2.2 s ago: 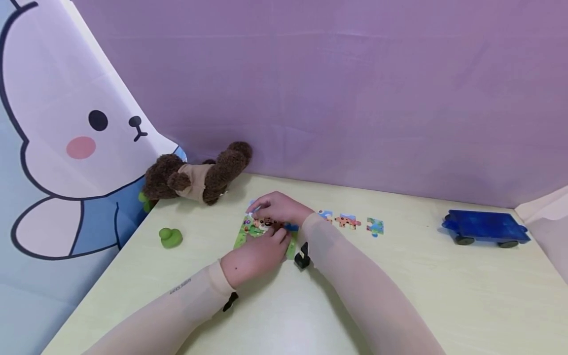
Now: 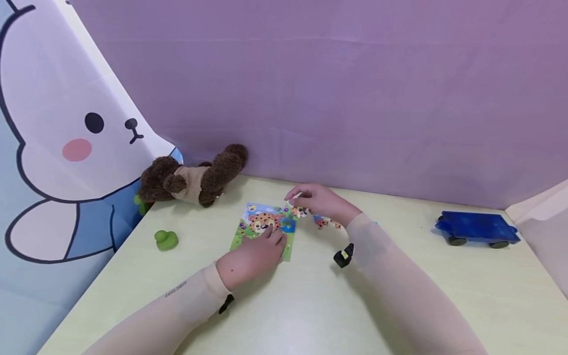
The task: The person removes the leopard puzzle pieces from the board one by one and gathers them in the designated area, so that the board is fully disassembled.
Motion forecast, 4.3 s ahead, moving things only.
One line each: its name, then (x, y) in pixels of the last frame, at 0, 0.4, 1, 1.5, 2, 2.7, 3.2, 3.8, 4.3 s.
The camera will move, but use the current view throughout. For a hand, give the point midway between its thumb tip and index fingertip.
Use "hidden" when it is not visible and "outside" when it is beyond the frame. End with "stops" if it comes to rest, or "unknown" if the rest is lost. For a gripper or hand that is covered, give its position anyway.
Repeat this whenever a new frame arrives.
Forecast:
puzzle piece with purple flower and leopard cheek: (297, 211) (313, 219) (323, 234) (321, 239) stops
right hand: (286, 201) (303, 209) (314, 227) (311, 232) (311, 231) (310, 232) (310, 232) (302, 217) (283, 209)

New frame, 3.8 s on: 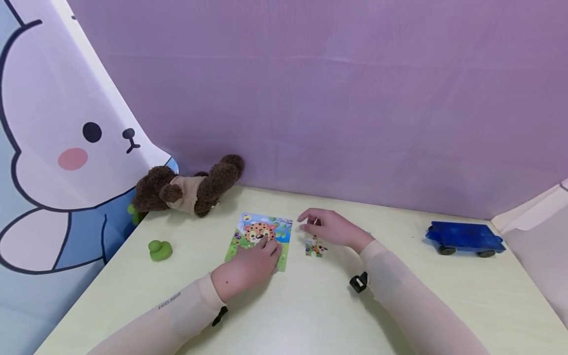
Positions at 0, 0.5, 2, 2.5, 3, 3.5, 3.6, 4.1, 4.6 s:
right hand: (298, 225) (278, 218) (259, 234) stops

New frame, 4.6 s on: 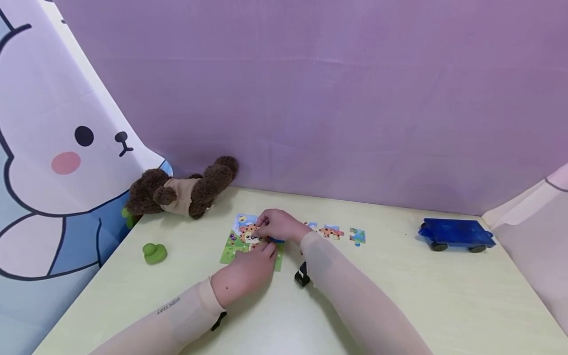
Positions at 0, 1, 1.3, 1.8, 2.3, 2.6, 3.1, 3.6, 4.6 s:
puzzle piece with leopard face: (253, 237) (253, 237) (255, 234) (261, 229) (285, 222) (308, 229) (328, 237) (334, 249) (330, 250)
right hand: (253, 232) (254, 228) (256, 223) (263, 217) (286, 213) (309, 218) (332, 228) (333, 240) (332, 242)

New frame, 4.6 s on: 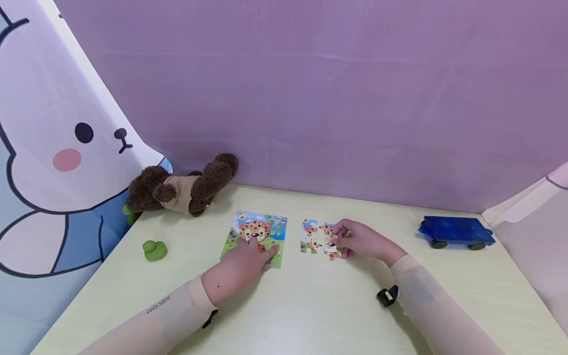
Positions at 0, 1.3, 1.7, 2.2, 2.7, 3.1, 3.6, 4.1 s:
right hand: (331, 239) (330, 222) (308, 213) (274, 225) (264, 235) stops

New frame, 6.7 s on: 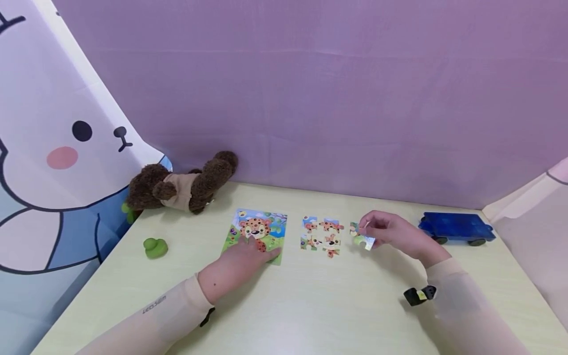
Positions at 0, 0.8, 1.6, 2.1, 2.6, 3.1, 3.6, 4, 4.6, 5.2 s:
puzzle piece with blue pond and grass: (364, 241) (359, 252) stops
left hand: (263, 256) (262, 255) (263, 256) (262, 256) (265, 256) (269, 256) (270, 257) (275, 260) (281, 265) (281, 265)
right hand: (359, 232) (353, 244) (351, 244) (352, 237) (330, 228) (293, 225) (247, 229) (231, 235) (235, 236) (238, 235)

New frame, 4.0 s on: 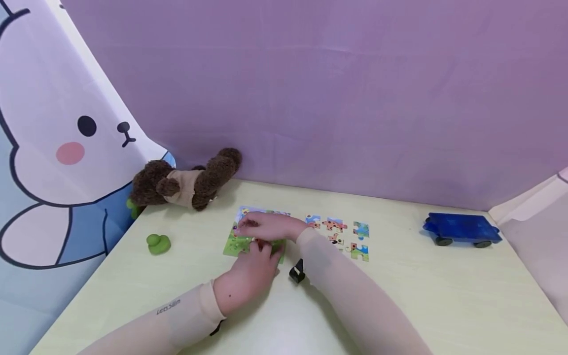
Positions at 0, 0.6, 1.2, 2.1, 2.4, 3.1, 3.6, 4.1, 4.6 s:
green grass corner puzzle piece: (235, 246) (235, 246) (235, 246) (235, 246) (235, 246) (238, 243) (239, 239) (252, 225) (288, 222)
right hand: (234, 232) (238, 234) (240, 233) (243, 231) (244, 231) (239, 231) (239, 233) (253, 215) (295, 213)

